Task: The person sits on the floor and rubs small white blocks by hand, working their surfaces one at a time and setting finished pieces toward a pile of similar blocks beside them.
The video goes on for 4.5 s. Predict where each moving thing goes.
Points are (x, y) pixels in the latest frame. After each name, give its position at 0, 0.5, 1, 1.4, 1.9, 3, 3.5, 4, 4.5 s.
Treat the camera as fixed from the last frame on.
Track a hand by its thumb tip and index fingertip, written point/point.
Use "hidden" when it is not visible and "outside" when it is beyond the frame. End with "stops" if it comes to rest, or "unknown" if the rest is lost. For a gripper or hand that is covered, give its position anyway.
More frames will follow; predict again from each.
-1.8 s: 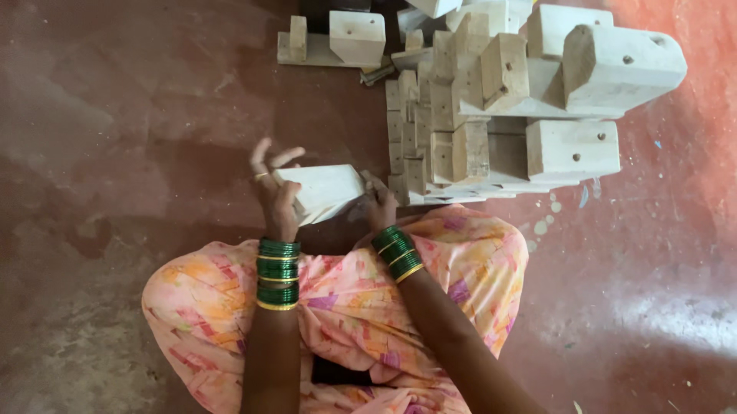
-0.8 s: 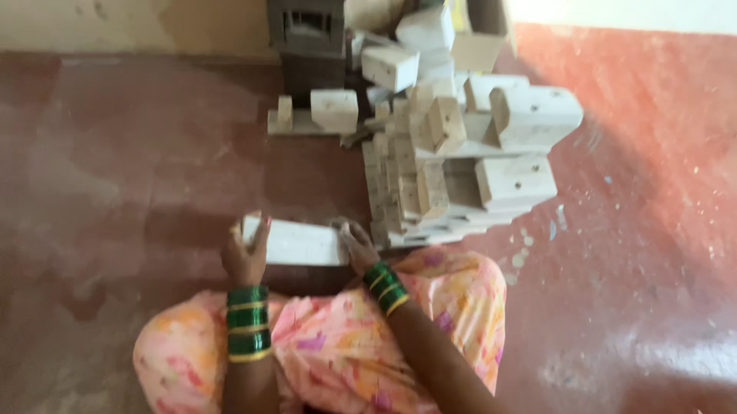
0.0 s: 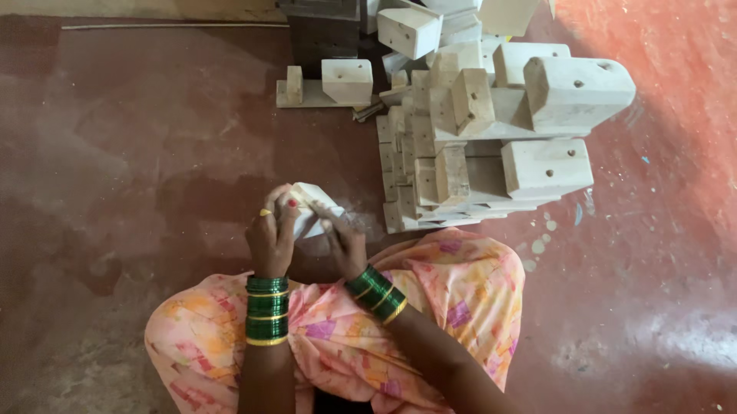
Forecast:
white wooden block bracket: (311, 209) (311, 212) (311, 219) (324, 226) (302, 232) (321, 231) (312, 234) (309, 231) (305, 219)
small grey sandpaper piece: (326, 214) (349, 215) (358, 209) (362, 211) (353, 216) (309, 220) (339, 204) (335, 211) (346, 194)
left hand: (295, 203)/(289, 185) (304, 225)/(297, 196) (312, 233)/(276, 195) (332, 236)/(293, 184) (257, 201)/(244, 196) (290, 208)/(284, 176) (280, 212)/(280, 193) (277, 209)/(278, 190) (245, 196)/(256, 192)
right hand: (327, 221)/(322, 206) (356, 204)/(346, 201) (359, 207)/(358, 200) (362, 204)/(356, 195) (355, 212)/(349, 210) (305, 229)/(289, 209) (334, 211)/(324, 203) (338, 220)/(326, 206) (350, 192)/(341, 191)

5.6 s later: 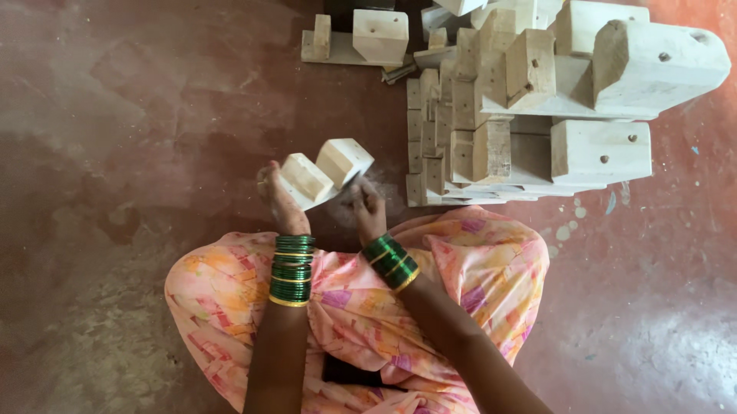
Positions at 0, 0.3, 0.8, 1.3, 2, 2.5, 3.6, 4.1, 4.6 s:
white wooden block bracket: (321, 175) (318, 176) (326, 174) (317, 172) (362, 242) (396, 257) (102, 405) outside outside
small grey sandpaper piece: (355, 187) (372, 177) (331, 179) (387, 220) (362, 308) hidden (436, 215) (451, 185) (466, 188)
left hand: (269, 163)/(277, 167) (253, 170)/(269, 170) (281, 160)/(294, 164) (265, 169)/(275, 164) (261, 220)/(285, 196) (296, 217)/(328, 197) outside outside outside
right hand: (353, 187)/(347, 179) (375, 183)/(377, 167) (341, 201)/(323, 166) (399, 205)/(390, 212) (363, 276)/(360, 264) (378, 264)/(379, 252) (433, 187)/(426, 186) (451, 159)/(446, 159) (468, 162)/(464, 163)

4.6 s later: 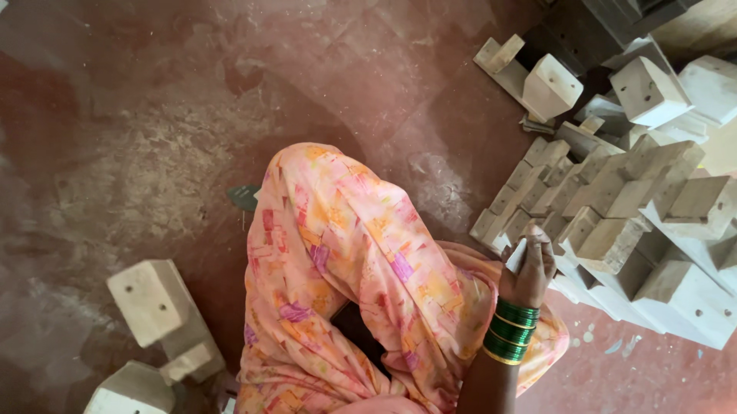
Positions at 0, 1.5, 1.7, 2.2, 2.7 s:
small grey sandpaper piece: (517, 254) (733, 217) (695, 230) (429, 185) (471, 193)
white wooden block bracket: (705, 216) outside (699, 213) (428, 171) (427, 187)
left hand: (211, 357)/(185, 354) (404, 256)/(403, 255) (408, 254)/(407, 252) (398, 136)/(415, 145) (415, 173)/(414, 159)
right hand: (535, 235)/(532, 234) (682, 198)/outside (631, 238)/(713, 205) (406, 185)/(427, 160) (455, 202)/(465, 182)

